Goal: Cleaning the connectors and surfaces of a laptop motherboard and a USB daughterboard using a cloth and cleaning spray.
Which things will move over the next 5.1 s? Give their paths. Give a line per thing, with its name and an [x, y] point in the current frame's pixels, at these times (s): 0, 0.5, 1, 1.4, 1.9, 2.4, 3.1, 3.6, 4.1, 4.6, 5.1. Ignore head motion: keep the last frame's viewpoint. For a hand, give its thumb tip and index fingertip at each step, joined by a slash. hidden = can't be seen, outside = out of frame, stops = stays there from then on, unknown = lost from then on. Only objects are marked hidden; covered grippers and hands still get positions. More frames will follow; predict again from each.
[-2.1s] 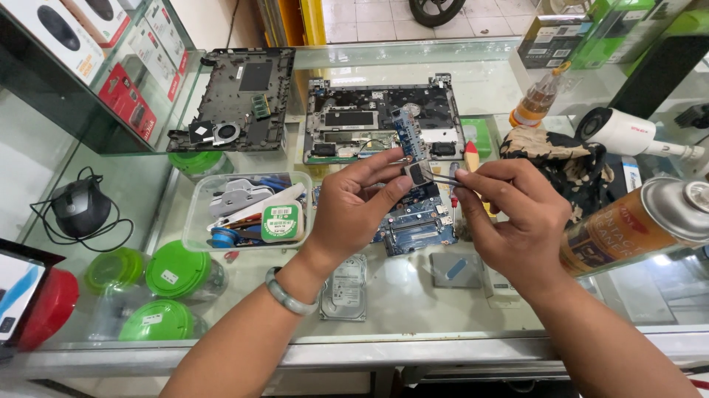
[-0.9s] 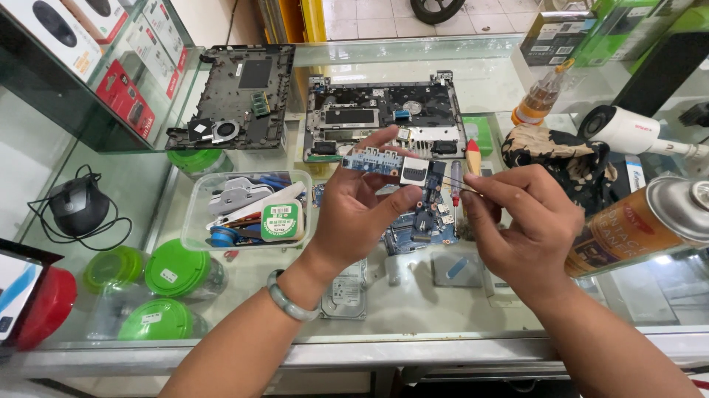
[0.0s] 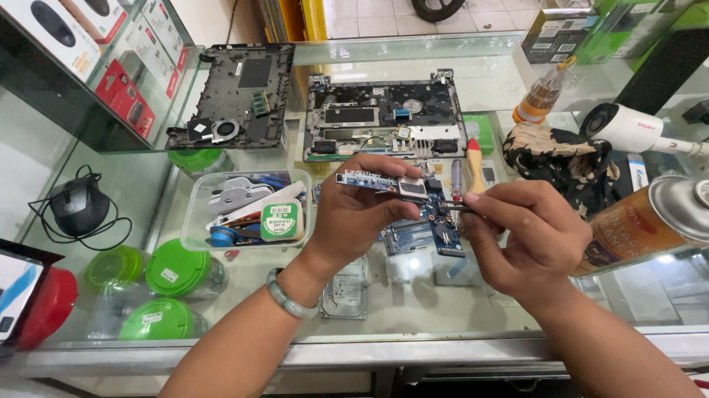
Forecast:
small blue USB daughterboard: [408, 190] [406, 173] [407, 163] [421, 183] [401, 157] [384, 135] [373, 130] [427, 187] [458, 155] [412, 176] [343, 187]
black tweezers: [456, 207] [500, 165] [480, 158] [469, 175] [464, 168] [474, 165] [462, 168] [497, 157] [513, 149] [468, 178] [457, 192]
blue laptop motherboard: [408, 227] [408, 227] [408, 227] [408, 227] [408, 227] [408, 227] [387, 220] [397, 229] [397, 229] [397, 229] [391, 216]
clear plastic tub of tools: [247, 209] [247, 209] [247, 209] [247, 209] [247, 209] [247, 209] [247, 209] [247, 209] [247, 209] [247, 209] [218, 208]
left hand: [417, 212]/[400, 177] [416, 192]/[409, 159] [408, 177]/[396, 154] [415, 181]/[415, 153] [379, 152]/[378, 141] [357, 143]/[360, 125] [345, 143]/[353, 123] [407, 179]/[402, 158] [382, 150]/[372, 139] [404, 177]/[395, 177] [343, 182]/[332, 182]
right hand: [468, 209]/[472, 199] [512, 182]/[512, 173] [470, 169]/[467, 159] [450, 187]/[443, 188] [449, 176]/[444, 188] [457, 185]/[475, 190] [437, 204]/[458, 194] [476, 162]/[457, 168] [487, 156]/[478, 154] [433, 189]/[434, 178] [446, 190]/[444, 189]

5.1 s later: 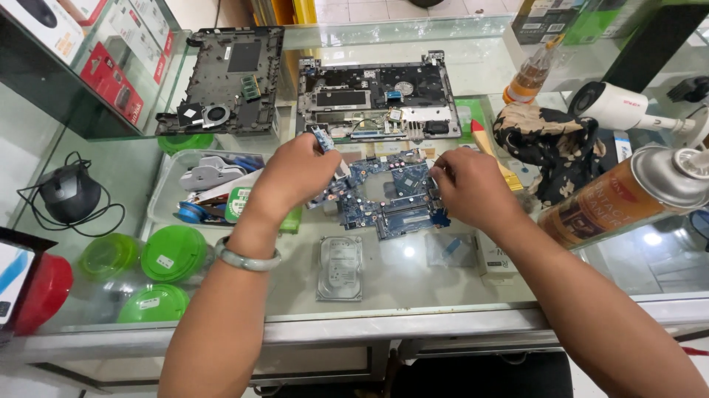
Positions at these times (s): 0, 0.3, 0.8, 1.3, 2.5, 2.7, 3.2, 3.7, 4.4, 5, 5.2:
small blue USB daughterboard: [335, 168] [319, 238] stops
black tweezers: [448, 171] [442, 169] [443, 164] [519, 112] hidden hidden hidden hidden hidden hidden hidden
blue laptop motherboard: [382, 193] [376, 194] [379, 192] [426, 104] [364, 129] [361, 130] [354, 126] [359, 126] [366, 120] [356, 97] [355, 96]
left hand: [335, 163]/[325, 164] [313, 219]/[314, 225] [303, 220]/[296, 227] [375, 155]/[378, 170] [295, 98]/[386, 105] [296, 98]/[387, 105] [280, 102]/[381, 103] [282, 102]/[384, 106] [293, 100]/[347, 95] [387, 163]/[367, 107] [353, 139]/[362, 103]
right hand: [436, 170]/[435, 170] [416, 198]/[446, 180] [422, 194]/[437, 188] [486, 123]/[491, 115] [436, 182]/[426, 152] [422, 179]/[406, 156] [417, 196]/[409, 196] [408, 195]/[397, 185] [453, 151]/[444, 137] [407, 168]/[391, 155] [387, 178]/[378, 162]

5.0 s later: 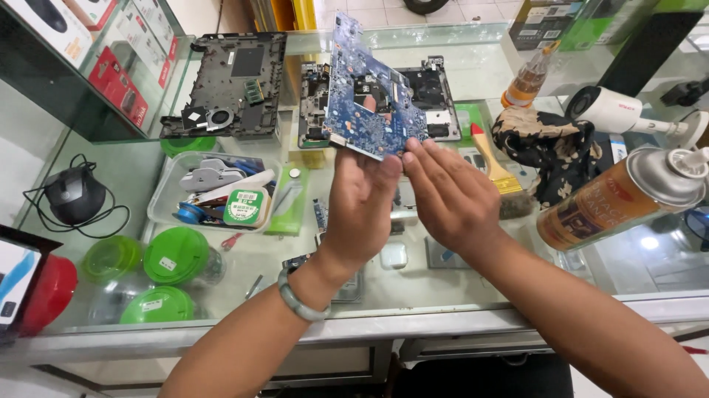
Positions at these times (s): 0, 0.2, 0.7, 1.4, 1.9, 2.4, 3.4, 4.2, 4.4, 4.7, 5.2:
blue laptop motherboard: [371, 97] [374, 94] [385, 115] [391, 122] [385, 120] [382, 114] [377, 113] [375, 118] stops
orange and green spray can: [620, 199] [620, 199] [620, 199] [621, 197] [602, 236] [534, 243] [393, 163] [416, 162] [383, 170] [413, 170] [620, 176]
left hand: [394, 163]/[374, 109] [359, 140]/[368, 105] [302, 116]/[370, 109] [315, 111]/[377, 115] [308, 109]/[363, 104] [303, 106]/[369, 107] [305, 112]/[374, 110] [305, 117]/[366, 109] [308, 120]/[368, 115] [309, 119]/[367, 110] [302, 119]/[360, 107]
right hand: [413, 168]/[397, 156] [392, 179]/[384, 163] [481, 174]/[478, 153] [590, 188]/[687, 178] [624, 242]/[684, 130] [555, 240]/[598, 131] [412, 195]/[372, 145] [434, 190]/[401, 138] [405, 200]/[364, 155] [432, 196]/[400, 149] [599, 147]/[698, 87]

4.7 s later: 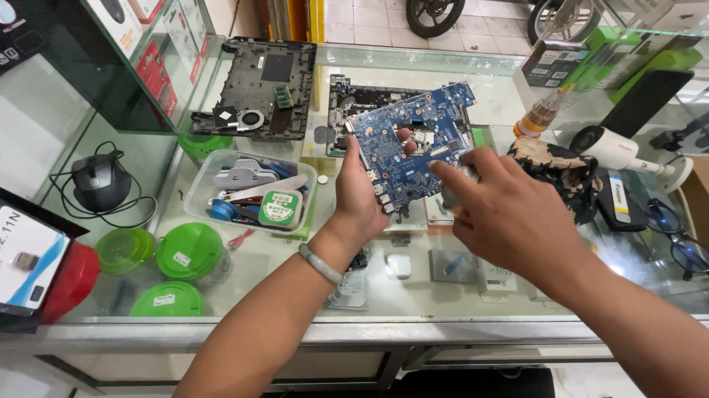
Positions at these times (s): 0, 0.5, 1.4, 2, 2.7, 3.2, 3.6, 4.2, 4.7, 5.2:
blue laptop motherboard: [410, 142] [409, 139] [407, 138] [404, 131] [411, 128] [407, 131] [404, 127] [415, 132] [415, 132] [407, 130]
orange and green spray can: [460, 190] [639, 211] [657, 244] stops
black and beige patterned cloth: [559, 172] [559, 172] [530, 163] [426, 166] [436, 168] [462, 154] [469, 149] [457, 163] [451, 165] [436, 173]
left hand: [350, 133]/[406, 130] [344, 133]/[401, 127] [334, 132]/[399, 121] [336, 149]/[401, 131] [336, 157]/[392, 132] [333, 152]/[390, 126] [330, 146]/[391, 118] [341, 144]/[404, 122] [339, 155]/[397, 135] [336, 149]/[394, 125]
right hand: [464, 215]/[437, 169] [611, 183]/[702, 142] [533, 145]/[544, 175] [416, 207]/[406, 199] [438, 194]/[423, 192] [465, 183]/[444, 178] [474, 181]/[454, 174] [453, 195]/[439, 191] [445, 201]/[422, 198] [442, 209]/[417, 212]

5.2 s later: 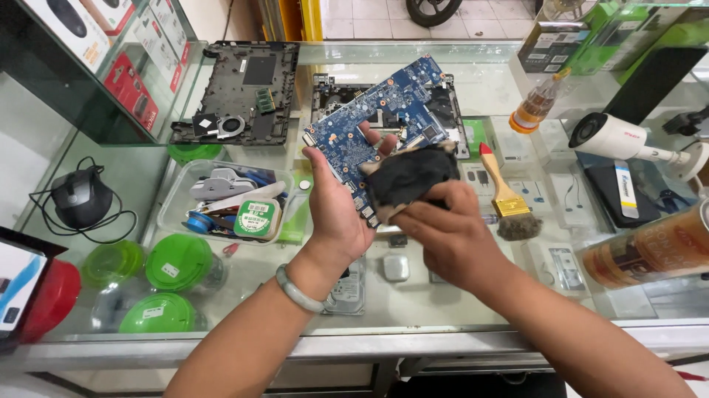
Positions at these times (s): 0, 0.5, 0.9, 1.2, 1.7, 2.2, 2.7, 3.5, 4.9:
blue laptop motherboard: [379, 133] [381, 132] [381, 128] [386, 131] [394, 134] [393, 134] [398, 136] [400, 132] [376, 125]
black and beige patterned cloth: [410, 177] [460, 162] [533, 163] [475, 189] [445, 192] [439, 189] [443, 178] [424, 182] [535, 169]
left hand: [303, 156]/[366, 128] [300, 150]/[363, 121] [298, 146]/[362, 118] [303, 150]/[368, 121] [311, 154]/[368, 127] [312, 154]/[378, 123] [319, 155]/[387, 129] [324, 162]/[397, 131] [294, 145]/[359, 116]
right hand: [417, 216]/[391, 219] [498, 170]/[469, 152] [595, 135]/[599, 110] [457, 205]/[446, 186] [462, 192]/[440, 169] [466, 202]/[444, 167] [434, 206]/[405, 188] [417, 221]/[390, 203] [564, 133]/[567, 129]

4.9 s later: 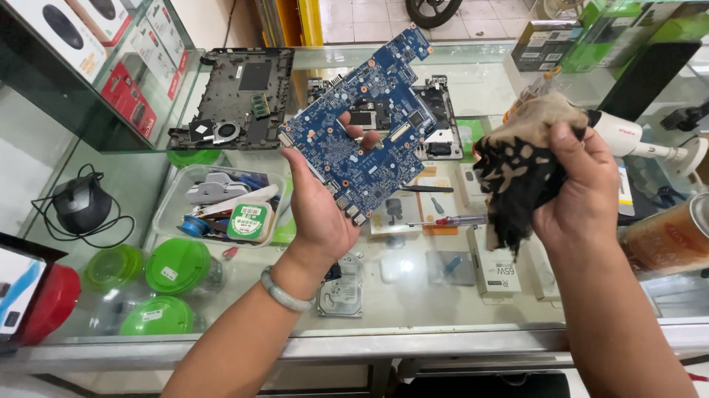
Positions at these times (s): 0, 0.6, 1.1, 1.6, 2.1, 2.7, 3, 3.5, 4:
blue laptop motherboard: [361, 125] [357, 117] [372, 130] [378, 133] [375, 133] [381, 133] [372, 127] [381, 134] [381, 135]
black and beige patterned cloth: [523, 166] [486, 211] [425, 216] [446, 194] [412, 182] [441, 185] [440, 210] [413, 170] [413, 184]
left hand: [281, 147]/[344, 117] [269, 153]/[338, 112] [290, 161]/[357, 123] [298, 157]/[357, 135] [295, 150]/[360, 120] [298, 154]/[365, 122] [288, 150]/[359, 118] [303, 158]/[368, 126] [300, 159]/[367, 126]
right hand: [550, 129]/[554, 125] [544, 148]/[549, 163] [429, 210]/[430, 207] [394, 226]/[370, 204] [408, 220]/[390, 200] [410, 229]/[383, 206] [465, 190]/[436, 177] [412, 206]/[399, 187] [416, 212]/[387, 198]

